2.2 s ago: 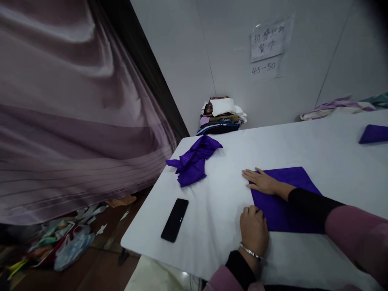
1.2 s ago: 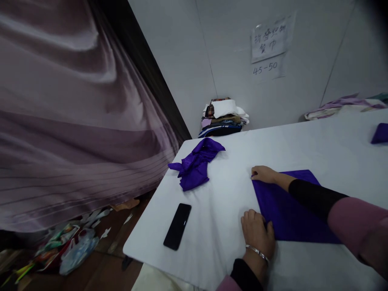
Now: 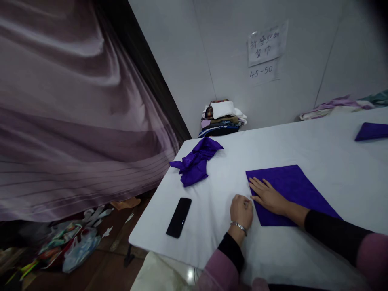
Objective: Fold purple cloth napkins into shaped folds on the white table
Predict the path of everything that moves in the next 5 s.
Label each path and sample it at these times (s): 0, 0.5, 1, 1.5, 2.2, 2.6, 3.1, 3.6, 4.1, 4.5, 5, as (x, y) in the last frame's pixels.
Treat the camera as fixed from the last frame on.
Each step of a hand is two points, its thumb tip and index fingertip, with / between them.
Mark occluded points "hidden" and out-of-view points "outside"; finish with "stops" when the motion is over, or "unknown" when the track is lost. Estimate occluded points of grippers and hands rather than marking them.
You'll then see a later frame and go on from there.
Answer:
purple cloth napkin: (286, 194) (290, 200) (290, 204) stops
left hand: (248, 202)/(251, 203) (265, 183)/(258, 173) (264, 181)/(256, 171) (263, 188)/(258, 175) (267, 186)/(254, 175) (265, 186)/(253, 175) (266, 186)/(254, 175) (267, 185)/(254, 174) (276, 197)/(260, 182) stops
right hand: (251, 197)/(246, 186) (256, 240)/(245, 212) (272, 220)/(259, 202) (251, 185)/(248, 174) (278, 170)/(281, 161) (263, 189)/(260, 175) (275, 192)/(274, 175) (303, 205)/(300, 186) (278, 197)/(275, 181) (267, 181)/(265, 170) (279, 192)/(276, 177)

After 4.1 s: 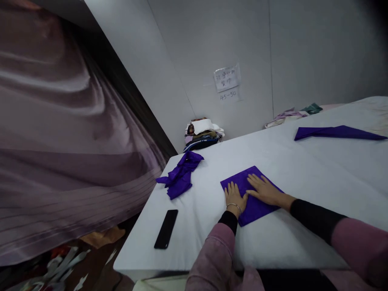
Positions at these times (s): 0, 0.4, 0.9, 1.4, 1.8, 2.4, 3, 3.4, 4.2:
left hand: (247, 193)/(236, 184) (248, 193)/(236, 184) (248, 192)/(237, 183) (231, 216)/(233, 213) (239, 220)/(240, 221) (241, 224)/(240, 224) (239, 224)/(241, 224) (238, 214)/(237, 216) (240, 219)/(238, 220)
right hand: (248, 193)/(246, 180) (241, 181)/(240, 173) (250, 189)/(248, 177) (246, 215)/(239, 201) (251, 225)/(243, 218) (247, 225)/(245, 223) (245, 221)/(246, 226) (245, 225)/(245, 228) (232, 207)/(225, 204)

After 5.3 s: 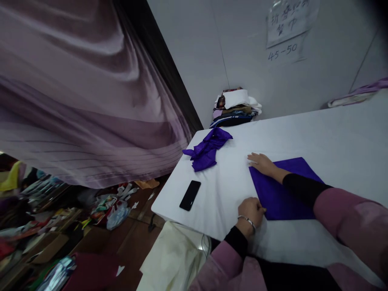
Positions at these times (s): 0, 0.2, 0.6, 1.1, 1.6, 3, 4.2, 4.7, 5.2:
left hand: (264, 210)/(262, 210) (264, 208)/(262, 209) (258, 205)/(257, 204) (262, 190)/(256, 188) (262, 189)/(256, 188) (256, 174)/(249, 179) (275, 192)/(267, 180) (276, 193)/(264, 179) (255, 166)/(252, 162)
right hand: (250, 165)/(245, 161) (259, 188)/(250, 182) (265, 213)/(257, 209) (270, 221)/(262, 217) (267, 207)/(260, 202) (258, 188)/(254, 188) (281, 203)/(275, 188) (344, 205)/(337, 187) (358, 213)/(347, 199)

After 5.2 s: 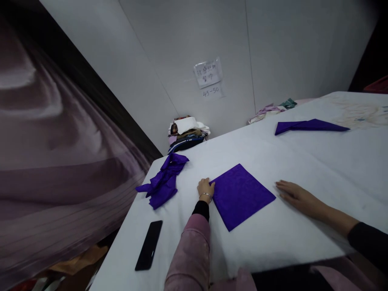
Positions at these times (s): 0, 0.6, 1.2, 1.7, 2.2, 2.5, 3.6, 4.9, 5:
purple cloth napkin: (239, 196) (246, 192) (246, 192) (246, 192) (246, 192) (246, 192) (246, 191) (257, 189) (257, 188)
left hand: (214, 183)/(211, 180) (222, 173)/(221, 170) (229, 182)/(224, 174) (230, 181)/(224, 174) (231, 181)/(224, 174) (238, 177)/(227, 171) (222, 198)/(216, 189) (262, 228)/(262, 213) (262, 227)/(261, 213)
right hand: (280, 195)/(273, 187) (232, 179)/(229, 169) (236, 178)/(234, 167) (243, 173)/(243, 163) (238, 179)/(236, 167) (239, 178)/(238, 168) (249, 168)/(247, 167) (284, 178)/(279, 171) (285, 184)/(277, 177)

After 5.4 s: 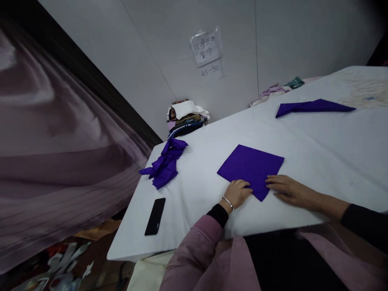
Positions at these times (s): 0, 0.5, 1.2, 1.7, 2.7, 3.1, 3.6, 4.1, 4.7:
left hand: (252, 194)/(254, 193) (252, 188)/(253, 188) (254, 189)/(252, 191) (234, 178)/(230, 171) (222, 184)/(220, 176) (218, 185)/(218, 177) (222, 186)/(223, 185) stops
right hand: (277, 194)/(265, 187) (262, 187)/(255, 183) (259, 182)/(265, 185) (246, 159)/(247, 160) (245, 156)/(245, 151) stops

